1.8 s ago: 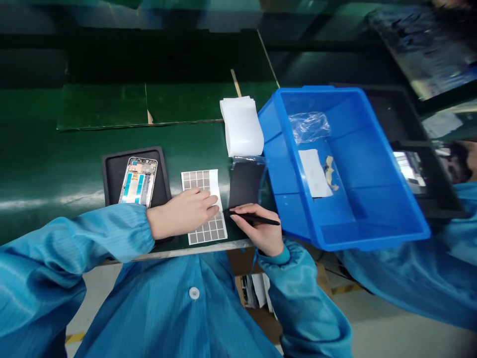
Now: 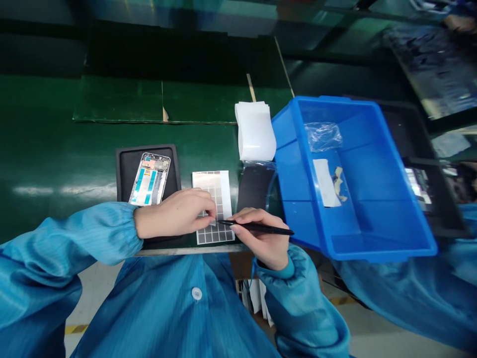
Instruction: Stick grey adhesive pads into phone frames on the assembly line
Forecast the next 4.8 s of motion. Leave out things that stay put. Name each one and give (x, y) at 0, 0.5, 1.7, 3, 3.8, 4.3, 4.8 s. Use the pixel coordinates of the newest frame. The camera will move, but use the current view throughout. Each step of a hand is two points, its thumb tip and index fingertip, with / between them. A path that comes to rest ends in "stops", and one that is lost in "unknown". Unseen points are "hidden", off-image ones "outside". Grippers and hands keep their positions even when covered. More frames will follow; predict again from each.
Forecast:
black tweezers: (257, 228) (242, 224) (178, 188) (168, 177) stops
black tray with phone frame: (149, 189) (149, 189) (153, 199) (151, 198) stops
left hand: (212, 218)/(214, 221) (203, 215)/(204, 219) (145, 160)/(145, 161) (135, 201)/(137, 192) (132, 190)/(132, 189) stops
right hand: (231, 225)/(237, 223) (218, 223)/(223, 222) (156, 190)/(165, 193) (149, 179)/(156, 180) stops

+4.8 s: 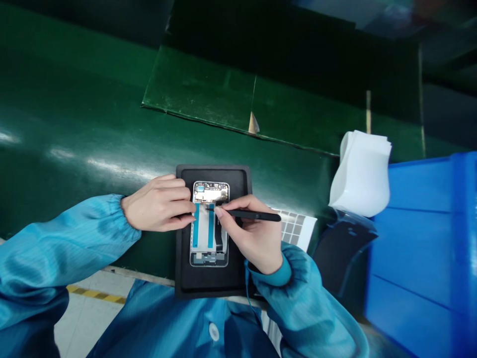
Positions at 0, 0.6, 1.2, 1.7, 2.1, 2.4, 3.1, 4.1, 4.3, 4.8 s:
black tweezers: (245, 214) (244, 215) (244, 216) (253, 213) (253, 213) (251, 212) (320, 220) (345, 206) (325, 205) (342, 199)
black tray with phone frame: (213, 230) (213, 230) (213, 230) (213, 230) (213, 230) (213, 230) (225, 249) hidden hidden hidden
left hand: (196, 215)/(193, 212) (196, 215)/(193, 212) (195, 222)/(200, 208) (193, 225)/(205, 210) (194, 225)/(200, 207) (193, 223)/(198, 212) (171, 185)/(157, 190) (267, 158)/(254, 164) stops
right hand: (218, 210)/(224, 210) (217, 210)/(223, 209) (217, 210)/(222, 210) (223, 207)/(230, 206) (224, 206)/(230, 206) (223, 207)/(229, 206) (293, 207)/(292, 209) (326, 196)/(320, 188) (308, 196)/(301, 192) (323, 190)/(311, 190)

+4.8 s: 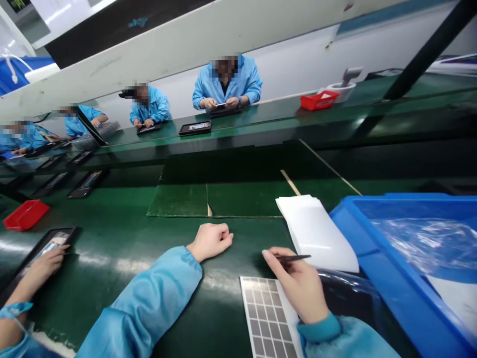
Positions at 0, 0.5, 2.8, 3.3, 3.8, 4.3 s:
black tweezers: (286, 259) (275, 259) (272, 259) stops
black tray with yellow-tabbed phone frame: (224, 110) (224, 110) (224, 110) (224, 110) (224, 110) (217, 171)
left hand: (229, 236)/(222, 241) (231, 237)/(225, 241) (218, 226)/(228, 226) (215, 225)/(223, 225) (221, 223)/(225, 222) (240, 192)/(233, 187)
right hand: (265, 253)/(267, 256) (261, 256)/(261, 252) (260, 260)/(261, 256) (258, 259)/(259, 256) stops

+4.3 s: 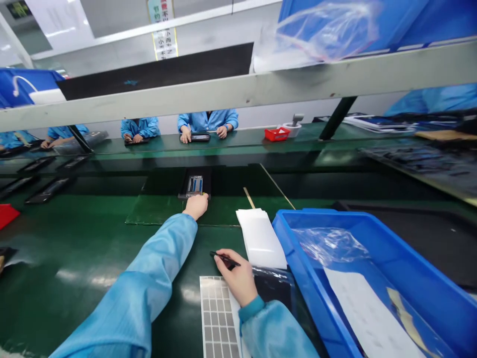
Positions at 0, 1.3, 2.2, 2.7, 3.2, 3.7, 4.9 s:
black tweezers: (225, 260) (270, 316) outside outside outside outside (193, 259)
black tray with yellow-tabbed phone frame: (195, 184) (164, 295) (167, 282) (167, 282) (167, 282) (167, 282) (168, 296)
left hand: (211, 203)/(206, 199) (158, 244)/(167, 237) (227, 356)/(244, 344) outside/(244, 349) (228, 355)/(243, 348) (216, 357)/(219, 355) (159, 270)/(165, 266)
right hand: (218, 256)/(217, 254) (247, 312)/(252, 309) outside outside outside outside (178, 259)/(184, 260)

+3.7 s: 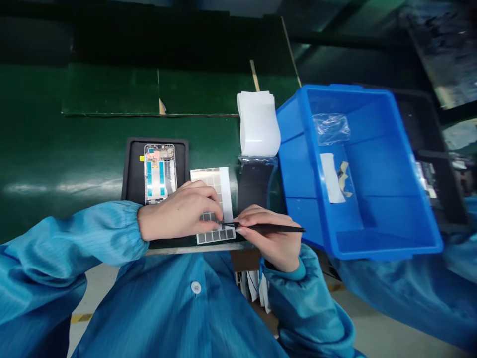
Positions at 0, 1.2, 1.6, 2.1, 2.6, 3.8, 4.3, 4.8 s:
black tweezers: (265, 228) (186, 153) (182, 155) (182, 155) (183, 155) (182, 157) (209, 158) (289, 206)
black tray with yellow-tabbed phone frame: (157, 182) (159, 191) stops
left hand: (217, 224)/(219, 222) (143, 171)/(149, 166) (144, 171)/(152, 164) (145, 171)/(152, 163) (145, 171)/(152, 163) (148, 174)/(157, 166) (147, 175)/(161, 169) (140, 176)/(152, 171)
right hand: (235, 227)/(239, 225) (165, 156)/(174, 156) (164, 157)/(170, 158) (164, 158)/(170, 157) (165, 158)/(171, 158) (165, 160)/(169, 159) (188, 158)/(195, 158) (266, 196)/(272, 198)

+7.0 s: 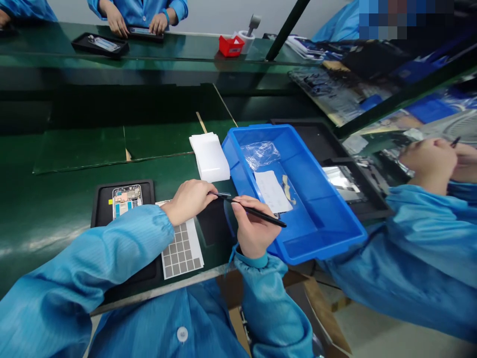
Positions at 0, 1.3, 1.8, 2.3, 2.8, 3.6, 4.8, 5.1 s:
black tweezers: (250, 210) (146, 188) (145, 189) (146, 189) (152, 184) (186, 196) (233, 211) (240, 210)
black tray with yellow-tabbed phone frame: (125, 229) (125, 229) (125, 229) (125, 229) (125, 229) (3, 260) hidden hidden
black tray with yellow-tabbed phone frame: (145, 36) (145, 36) (145, 36) (145, 36) (145, 36) (145, 36) (88, 138) (89, 235)
left hand: (215, 196)/(216, 196) (114, 207)/(122, 198) (113, 207)/(122, 199) (114, 207)/(123, 198) (120, 212)/(129, 201) outside (53, 133)/(45, 122) (101, 179)/(114, 167)
right hand: (234, 203)/(240, 204) (129, 192)/(136, 193) (128, 193)/(136, 193) (129, 193)/(135, 193) (135, 187)/(141, 186) (170, 198)/(175, 198) (214, 213)/(218, 212) (220, 207)/(226, 207)

